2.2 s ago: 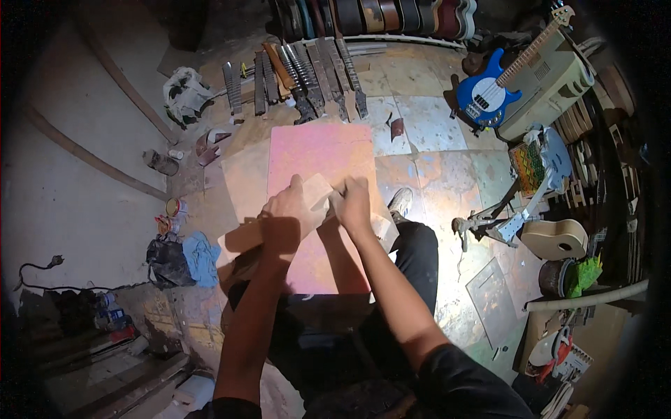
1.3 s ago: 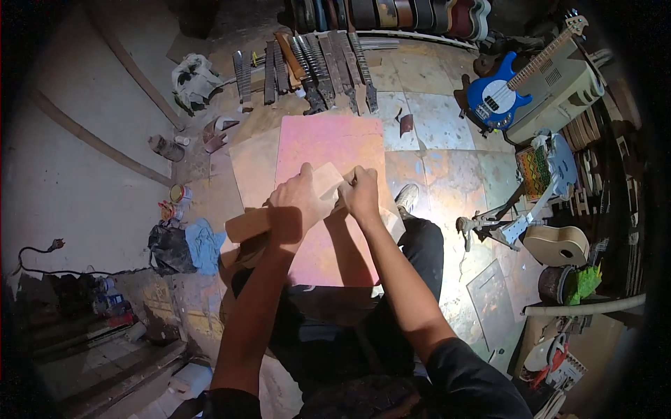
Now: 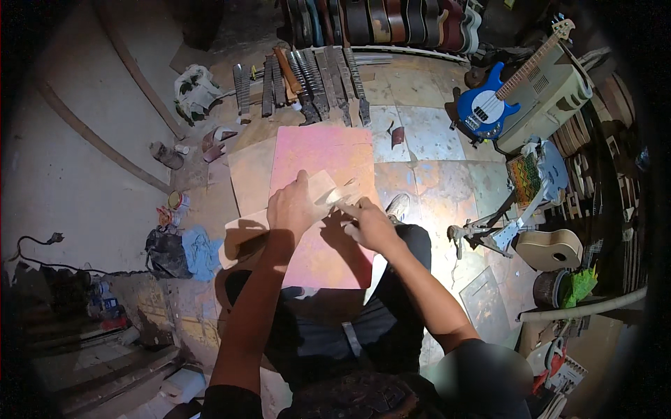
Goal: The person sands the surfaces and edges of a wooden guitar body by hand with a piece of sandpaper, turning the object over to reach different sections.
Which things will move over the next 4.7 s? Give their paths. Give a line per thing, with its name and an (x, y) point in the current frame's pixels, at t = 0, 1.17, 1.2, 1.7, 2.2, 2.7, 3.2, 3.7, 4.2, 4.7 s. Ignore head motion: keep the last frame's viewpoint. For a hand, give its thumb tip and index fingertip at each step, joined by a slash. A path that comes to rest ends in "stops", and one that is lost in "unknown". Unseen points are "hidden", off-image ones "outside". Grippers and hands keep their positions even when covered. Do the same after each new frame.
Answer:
small thin dark sanding tool: (345, 206) (337, 193) (336, 196) (342, 190) (345, 184) (342, 185) (349, 191) (346, 200) (352, 204) (341, 192)
right hand: (346, 225)/(342, 203) (329, 189)/(341, 194) (330, 189)/(341, 195) (334, 190)/(346, 198) (338, 187)/(347, 195) (336, 184)/(345, 192) (352, 190)/(359, 188) (341, 222)/(342, 189) (344, 202)/(348, 206) (334, 196)/(340, 202)

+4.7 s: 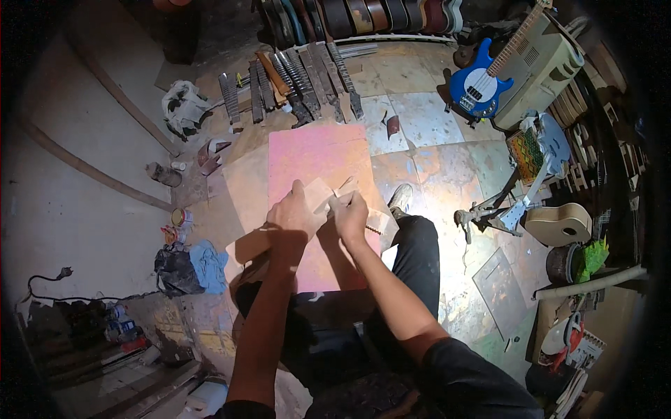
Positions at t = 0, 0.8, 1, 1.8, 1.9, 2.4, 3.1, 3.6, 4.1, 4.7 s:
right hand: (330, 200)/(337, 205) (326, 199)/(334, 209) (330, 197)/(337, 205) (325, 195)/(341, 201) (322, 190)/(339, 195) (322, 189)/(339, 195) (323, 190)/(337, 191) (323, 187)/(336, 189) (334, 190)/(347, 181) (331, 226)/(321, 191)

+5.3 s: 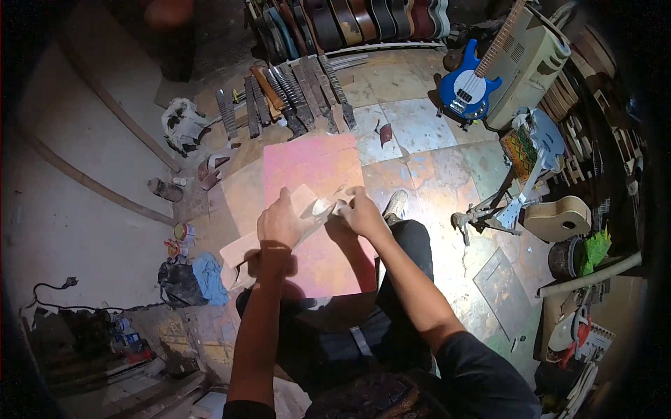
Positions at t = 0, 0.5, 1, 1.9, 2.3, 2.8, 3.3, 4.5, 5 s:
small thin dark sanding tool: (339, 206) (329, 211) (328, 214) (314, 215) (319, 217) (316, 211) stops
right hand: (343, 209)/(346, 194) (326, 219)/(325, 203) (320, 224)/(316, 209) (316, 222)/(305, 220) (325, 228)/(315, 222) (326, 220)/(315, 208) (325, 220)/(314, 204) (322, 219)/(312, 208) (327, 223)/(316, 205)

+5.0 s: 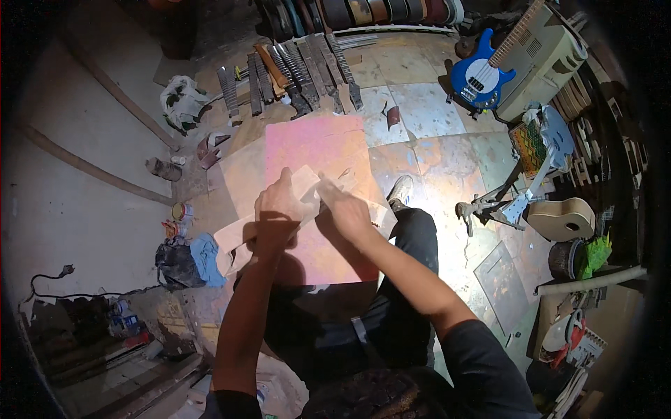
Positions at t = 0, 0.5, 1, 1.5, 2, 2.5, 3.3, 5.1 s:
unfinished wooden guitar neck: (303, 206) (295, 208) (333, 187) (333, 193) (341, 187) (326, 200) (333, 199) (353, 186)
small thin dark sanding tool: (320, 190) (359, 140) (317, 205) (299, 235) (315, 229) (287, 236) (289, 242) (323, 215)
left hand: (316, 199)/(294, 180) (302, 206)/(276, 178) (306, 227)/(280, 215) (306, 240)/(283, 216) (314, 241)/(286, 219) (298, 243)/(273, 226) (300, 241)/(272, 216) (326, 235)/(298, 215)
right hand: (334, 207)/(323, 188) (367, 170)/(357, 141) (343, 245)/(310, 199) (329, 263)/(295, 221) (340, 252)/(314, 233) (313, 267)/(286, 242) (316, 271)/(287, 245) (335, 250)/(312, 224)

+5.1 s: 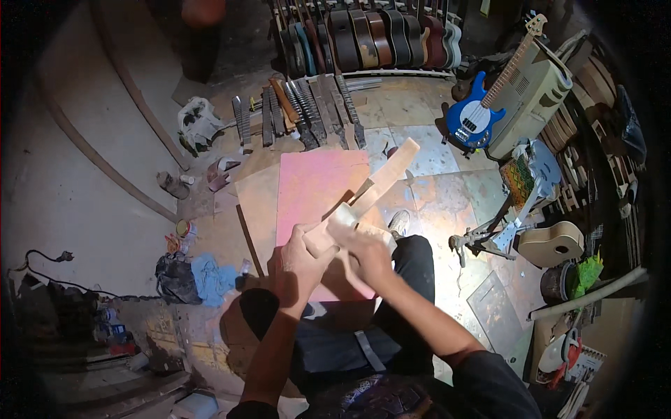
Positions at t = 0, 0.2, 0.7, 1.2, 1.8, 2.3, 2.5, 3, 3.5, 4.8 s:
unfinished wooden guitar neck: (361, 204) (358, 202) (363, 197) (369, 189) (360, 191) (347, 192) (347, 190) (339, 190) stops
small thin dark sanding tool: (335, 226) (324, 240) (332, 231) (352, 203) (372, 167) (350, 173) (349, 170) (342, 171) (342, 171) (335, 174)
left hand: (336, 246)/(312, 228) (336, 244)/(311, 227) (342, 237)/(317, 222) (346, 230)/(317, 217) (348, 234)/(326, 223) (337, 210)/(334, 199) (333, 207)/(333, 203) (332, 203)/(327, 206) (329, 209)/(327, 205) (328, 207)/(325, 208)
right hand: (344, 258)/(327, 232) (345, 253)/(329, 229) (351, 247)/(333, 222) (361, 226)/(339, 205) (370, 184)/(369, 160) (352, 190)/(347, 164) (350, 187)/(346, 164) (343, 188)/(340, 166) (343, 189)/(339, 166) (340, 192)/(334, 169)

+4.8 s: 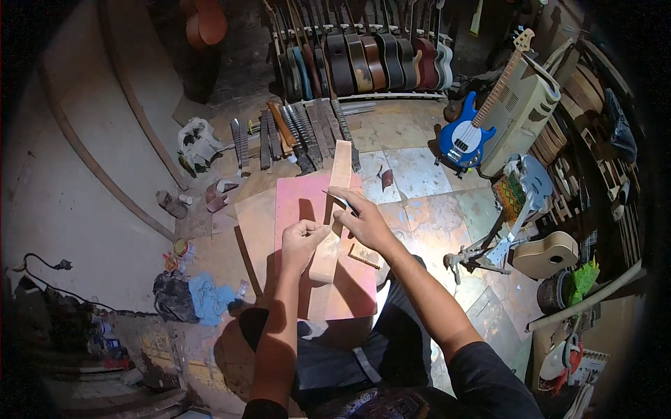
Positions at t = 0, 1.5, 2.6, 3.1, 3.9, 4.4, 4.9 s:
unfinished wooden guitar neck: (333, 213) (313, 242) (316, 236) stops
small thin dark sanding tool: (333, 197) (343, 233) (334, 228) (335, 225) (336, 229) (338, 230) (338, 224)
left hand: (326, 229)/(323, 230) (321, 243)/(308, 216) (327, 235)/(311, 212) stops
right hand: (337, 214)/(332, 192) (345, 247)/(342, 228) (337, 236)/(329, 221) (341, 235)/(331, 225) (344, 240)/(333, 224) (344, 240)/(334, 228) (344, 229)/(334, 215)

